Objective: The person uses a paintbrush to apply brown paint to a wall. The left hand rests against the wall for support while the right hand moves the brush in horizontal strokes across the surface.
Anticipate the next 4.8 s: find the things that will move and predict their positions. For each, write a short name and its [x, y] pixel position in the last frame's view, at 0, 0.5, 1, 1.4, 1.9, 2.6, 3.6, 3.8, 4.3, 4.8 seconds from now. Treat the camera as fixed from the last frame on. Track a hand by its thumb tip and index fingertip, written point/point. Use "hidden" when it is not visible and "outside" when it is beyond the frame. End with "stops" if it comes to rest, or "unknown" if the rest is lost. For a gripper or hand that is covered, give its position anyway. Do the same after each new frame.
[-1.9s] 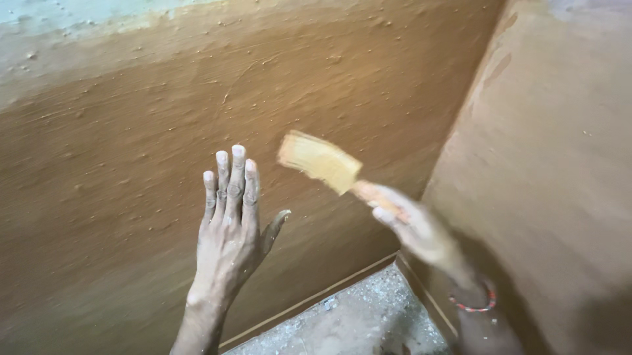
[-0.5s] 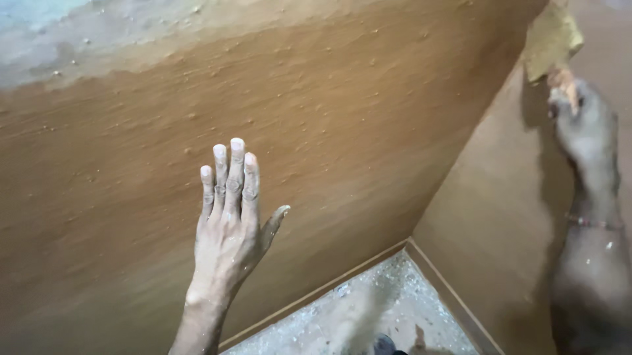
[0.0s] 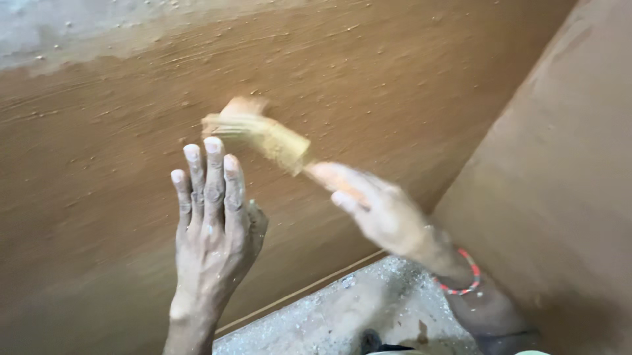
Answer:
wide paintbrush with wooden handle: [290, 154] [492, 112] [310, 222] [415, 172] [348, 196] [391, 191] [422, 172] [341, 177] [244, 209] [186, 196]
left hand: [245, 202]/[225, 157] [265, 218]/[226, 171] [264, 220]/[224, 178] [239, 235]/[188, 195] [208, 253]/[153, 210] [170, 270]/[107, 231] [163, 267]/[93, 227] [150, 272]/[67, 232] [44, 333]/outside outside
right hand: [338, 197]/[324, 168] [501, 159]/[501, 144] [353, 266]/[338, 240] [437, 221]/[437, 194] [353, 239]/[364, 216] [392, 228]/[402, 214] [415, 221]/[429, 205] [345, 227]/[359, 203] [270, 262]/[278, 234] [205, 272]/[222, 236]

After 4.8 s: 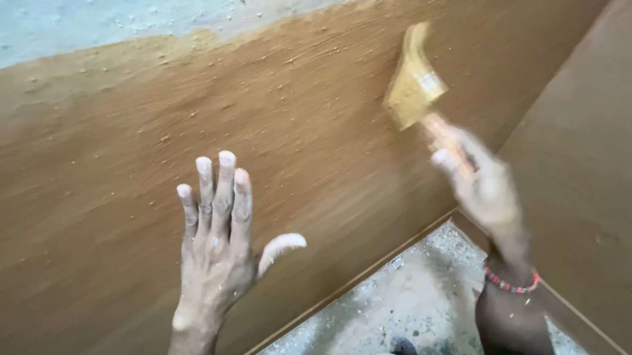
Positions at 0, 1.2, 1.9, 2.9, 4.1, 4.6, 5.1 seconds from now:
wide paintbrush with wooden handle: [419, 100] [377, 204] [384, 223] [364, 244] [327, 223] [337, 222] [383, 201]
left hand: [300, 242]/[235, 174] [345, 229]/[314, 177] [365, 208]/[342, 160] [354, 210]/[324, 167] [268, 242]/[214, 199] [252, 268]/[194, 226] [232, 277]/[162, 242]
right hand: [442, 158]/[444, 133] [419, 239]/[407, 213] [424, 248]/[411, 227] [409, 276]/[394, 248] [354, 274]/[348, 243] [346, 273]/[348, 246] [396, 257]/[396, 226]

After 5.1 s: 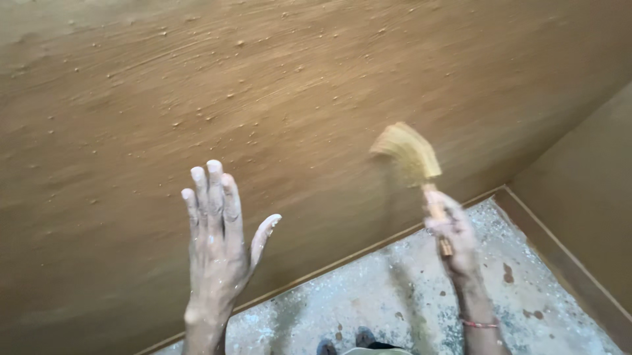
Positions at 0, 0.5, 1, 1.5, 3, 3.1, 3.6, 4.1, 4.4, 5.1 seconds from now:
wide paintbrush with wooden handle: [423, 170] [362, 176] [500, 123] [392, 166] [461, 73] [516, 74] [336, 156] [440, 133] [442, 135] [441, 163]
left hand: [277, 220]/[224, 176] [276, 215]/[219, 173] [321, 201]/[284, 161] [392, 194]/[381, 158] [269, 216]/[218, 191] [265, 218]/[211, 189] [278, 266]/[213, 222] [264, 242]/[192, 225] [264, 235]/[195, 185] [271, 237]/[212, 204]
right hand: [429, 226]/[433, 196] [377, 237]/[377, 206] [498, 177]/[508, 148] [435, 219]/[418, 184] [468, 146]/[468, 105] [510, 135]/[517, 102] [353, 236]/[355, 185] [445, 197]/[448, 154] [434, 195]/[445, 156] [449, 224]/[453, 186]

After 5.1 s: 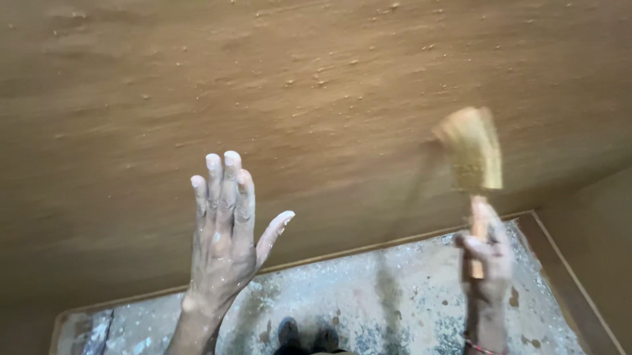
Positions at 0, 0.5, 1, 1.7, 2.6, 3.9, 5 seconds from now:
wide paintbrush with wooden handle: [476, 177] [326, 218] [422, 204] [213, 258] [176, 260] [328, 144] [69, 189]
left hand: [288, 216]/[241, 171] [290, 224]/[243, 184] [270, 226]/[218, 187] [176, 242]/[76, 206] [119, 245]/outside [133, 217]/[14, 195] [5, 250]/outside
right hand: [471, 242]/[483, 203] [343, 270]/[341, 237] [419, 262]/[429, 227] [240, 307]/[247, 256] [207, 324]/[218, 263] [338, 221]/[348, 168] [81, 285]/[108, 222]

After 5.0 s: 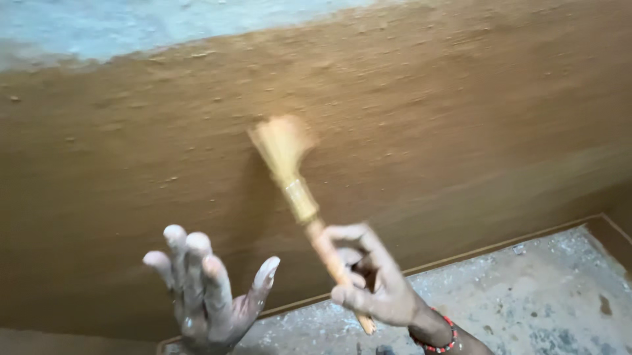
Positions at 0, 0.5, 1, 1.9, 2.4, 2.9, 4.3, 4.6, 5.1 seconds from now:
wide paintbrush with wooden handle: [301, 202] [397, 149] outside [542, 188] [314, 262] [543, 220] [268, 250] [264, 233] [339, 212]
left hand: [269, 260]/[207, 259] [241, 276]/[158, 274] [254, 256]/[186, 227] [283, 251]/[218, 214] [329, 259]/[275, 220] [338, 256]/[290, 213] [172, 262]/[52, 232] [130, 264]/[10, 232] [125, 263]/[12, 223]
right hand: [334, 291]/[332, 232] [450, 228]/[427, 176] outside [535, 256]/[542, 207] [360, 306]/[350, 274] [527, 265]/[534, 241] [283, 301]/[284, 271] [280, 285]/[283, 256] [335, 272]/[348, 244]

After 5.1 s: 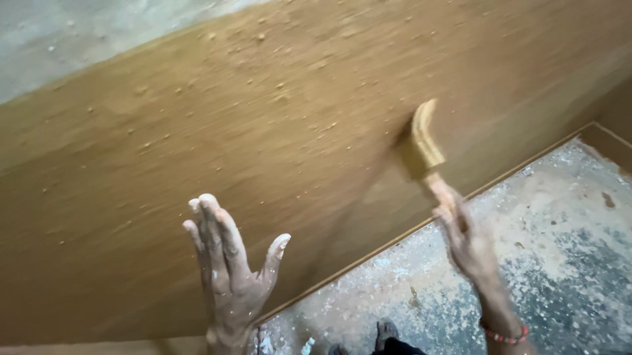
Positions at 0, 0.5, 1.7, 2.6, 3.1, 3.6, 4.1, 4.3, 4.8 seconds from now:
wide paintbrush with wooden handle: [426, 161] [488, 138] [502, 146] [470, 101] [492, 57] [566, 44] [444, 133] [549, 110] [417, 187]
left hand: [287, 235]/[216, 207] [287, 233]/[216, 208] [304, 227]/[245, 194] [301, 218]/[238, 189] [287, 220]/[216, 196] [298, 223]/[229, 186] [307, 225]/[239, 185] [304, 228]/[241, 188] [336, 223]/[287, 181]
right hand: [440, 212]/[440, 188] [496, 185]/[496, 158] [500, 189]/[502, 170] [498, 160]/[498, 139] [528, 111]/[529, 91] [576, 104]/[593, 85] [477, 183]/[471, 155] [551, 158]/[565, 146] [464, 225]/[450, 202]

